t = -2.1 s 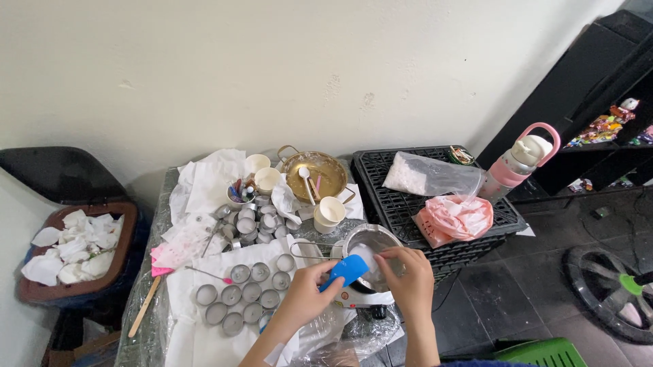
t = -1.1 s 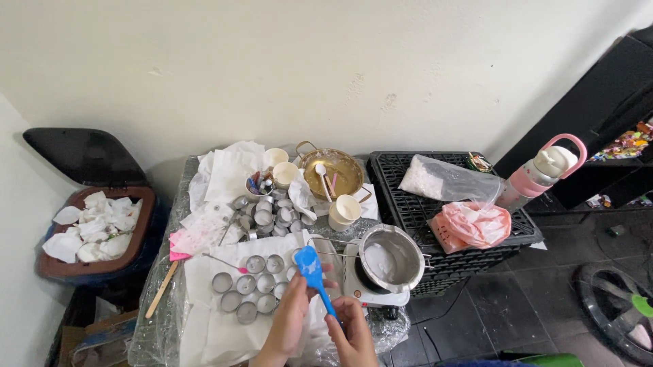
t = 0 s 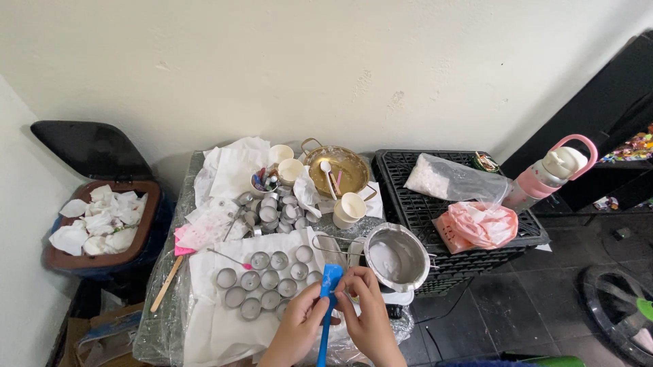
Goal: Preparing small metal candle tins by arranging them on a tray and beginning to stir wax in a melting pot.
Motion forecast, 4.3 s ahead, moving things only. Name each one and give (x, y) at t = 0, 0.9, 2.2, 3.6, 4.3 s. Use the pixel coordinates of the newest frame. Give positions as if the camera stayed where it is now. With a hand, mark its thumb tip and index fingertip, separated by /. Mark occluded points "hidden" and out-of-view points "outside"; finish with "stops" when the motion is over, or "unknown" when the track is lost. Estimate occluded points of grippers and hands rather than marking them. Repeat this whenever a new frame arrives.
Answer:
right hand: (339, 295)/(341, 289) (337, 299)/(341, 292) (403, 262)/(398, 252) (342, 296)/(347, 292) (352, 277)/(353, 265)

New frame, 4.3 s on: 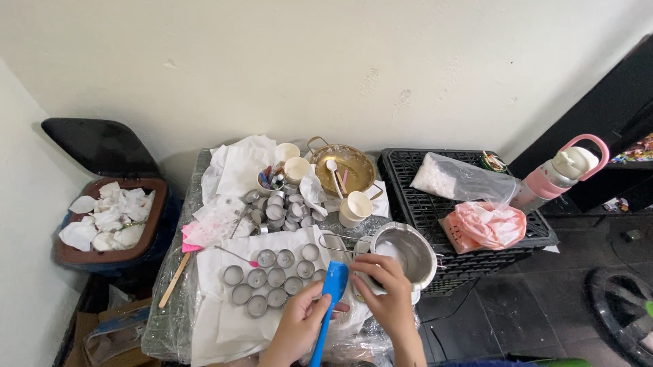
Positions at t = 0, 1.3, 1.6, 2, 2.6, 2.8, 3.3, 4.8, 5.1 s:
blue silicone spatula: (328, 309) (329, 312) (330, 313) (332, 314) (322, 309) (321, 306) (323, 307) (313, 300) (333, 302)
left hand: (329, 296)/(338, 282) (336, 303)/(343, 284) (335, 304)/(343, 287) (335, 304)/(345, 288) (325, 301)/(321, 266) (326, 302)/(323, 271) (327, 302)/(328, 275) (304, 271)/(317, 261) (326, 269)/(336, 261)
right hand: (355, 275)/(356, 262) (344, 275)/(348, 271) (367, 265)/(367, 262) (406, 258)/(401, 245) (345, 303)/(346, 286) (343, 299)/(344, 288) (343, 303)/(347, 296) (388, 308)/(394, 290) (343, 335)/(346, 320)

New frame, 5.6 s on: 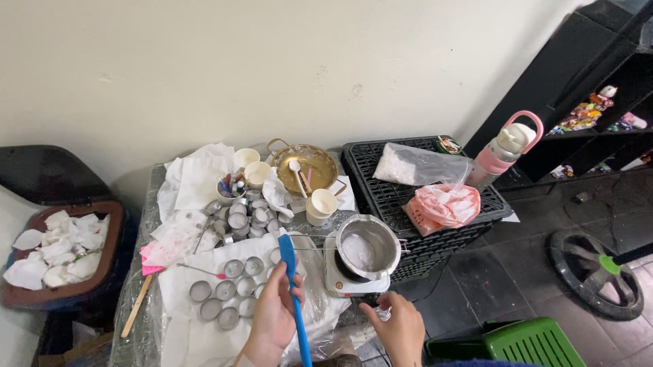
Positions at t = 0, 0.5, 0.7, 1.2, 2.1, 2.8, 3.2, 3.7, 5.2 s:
blue silicone spatula: (295, 296) (290, 295) (300, 299) (347, 292) (371, 236) (380, 238) (378, 254) (375, 271) (369, 252)
steel melting pot: (367, 247) (367, 247) (367, 247) (367, 247) (362, 248) (356, 246) stops
left hand: (280, 266)/(289, 259) (278, 268)/(289, 262) (290, 272)/(303, 269) (344, 287)/(341, 266) (308, 242)/(306, 238) (327, 279)/(309, 280) (327, 292)/(307, 300) (339, 302)/(330, 298) (327, 284)/(324, 260)
right hand: (363, 306)/(381, 306) (371, 301)/(388, 292) (372, 300)/(387, 293) (338, 338)/(339, 328) (373, 215)/(374, 228) (386, 215)/(385, 230) (382, 238)/(381, 249) (381, 271)/(377, 271) (378, 239)/(371, 253)

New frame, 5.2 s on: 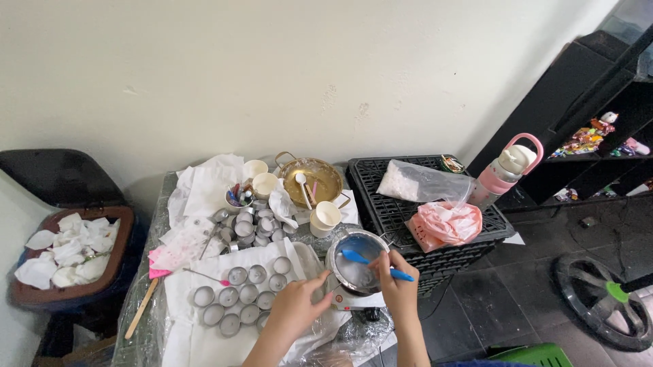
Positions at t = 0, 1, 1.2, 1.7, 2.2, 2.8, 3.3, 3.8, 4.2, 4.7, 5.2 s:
blue silicone spatula: (373, 265) (363, 246) (361, 245) (367, 254) (373, 248) (371, 252) (367, 271) (389, 250) (369, 248) (365, 256) (373, 250)
right hand: (383, 253)/(375, 267) (369, 215)/(362, 234) (365, 215)/(358, 231) (365, 224)/(365, 246) (385, 225)/(380, 243) (374, 231)/(383, 248) (367, 250)/(372, 274) (411, 223)/(405, 227) (388, 207)/(384, 232) (382, 228)/(387, 253) (399, 224)/(398, 248)

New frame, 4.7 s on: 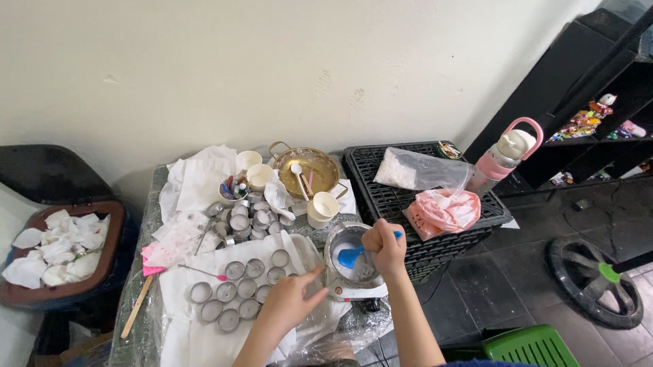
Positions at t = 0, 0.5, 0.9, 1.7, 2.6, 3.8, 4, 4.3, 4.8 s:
blue silicone spatula: (365, 249) (373, 244) (370, 248) (366, 250) (363, 237) (379, 253) (395, 241) (365, 246) (374, 240)
right hand: (382, 221)/(387, 246) (399, 216)/(398, 240) (390, 208)/(393, 234) (390, 212)/(381, 237) (366, 195)/(374, 219) (409, 219)/(403, 245) (433, 207)/(428, 233) (382, 203)/(381, 228) (391, 202)/(387, 225)

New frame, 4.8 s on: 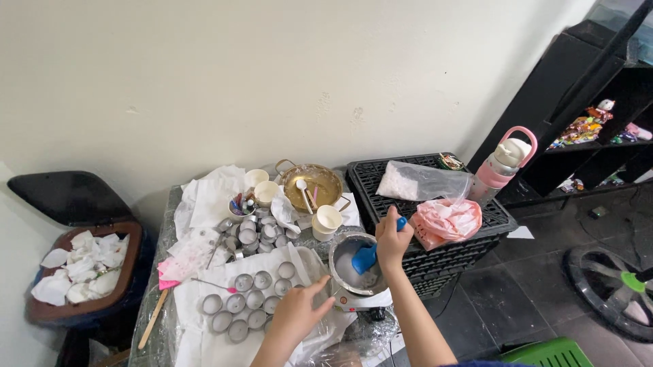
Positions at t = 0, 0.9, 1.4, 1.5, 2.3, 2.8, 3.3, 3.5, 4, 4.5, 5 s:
blue silicone spatula: (377, 248) (369, 252) (365, 256) (365, 257) (390, 246) (421, 261) (417, 267) (413, 271) (422, 273) stops
left hand: (333, 301)/(327, 277) (332, 305)/(327, 280) (332, 302)/(326, 279) (331, 302)/(326, 279) (336, 300)/(329, 277) (343, 282)/(337, 258) (360, 257)/(352, 257) (353, 256)/(348, 255) (354, 258)/(350, 257) (354, 260)/(353, 260) (354, 266)/(352, 268)
right hand: (392, 211)/(389, 233) (385, 220)/(388, 245) (373, 231)/(383, 254) (374, 234)/(384, 257) (414, 222)/(404, 236) (457, 258)/(446, 260) (453, 270)/(442, 271) (445, 273)/(435, 273) (456, 277)/(445, 275) (450, 277)/(441, 275) (450, 278)/(440, 276)

